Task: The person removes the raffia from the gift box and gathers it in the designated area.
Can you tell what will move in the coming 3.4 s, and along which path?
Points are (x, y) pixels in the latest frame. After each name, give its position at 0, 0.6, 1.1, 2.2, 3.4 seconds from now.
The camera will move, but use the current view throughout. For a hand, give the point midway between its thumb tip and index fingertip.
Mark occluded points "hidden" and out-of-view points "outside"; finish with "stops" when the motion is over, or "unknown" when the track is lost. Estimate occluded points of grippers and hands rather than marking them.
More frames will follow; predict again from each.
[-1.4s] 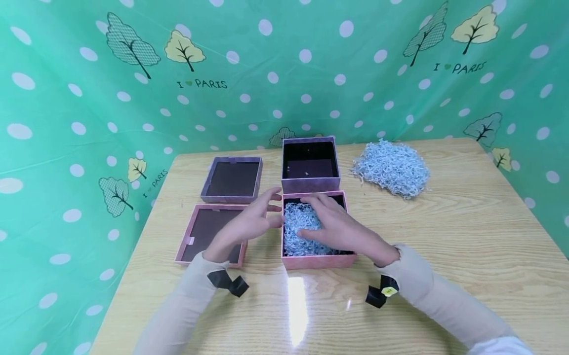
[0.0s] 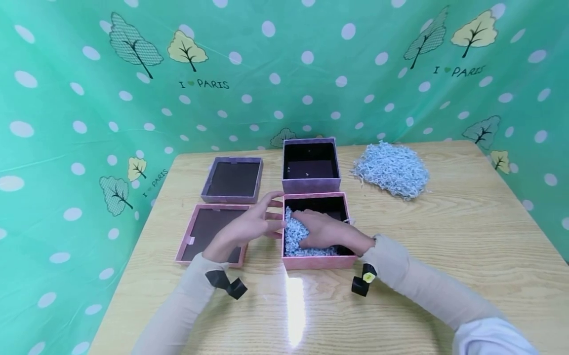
bunch of light blue raffia: (305, 235) (313, 224) (325, 205) (397, 211) (414, 235)
right hand: (291, 230) (301, 211) (317, 188) (394, 193) (412, 217)

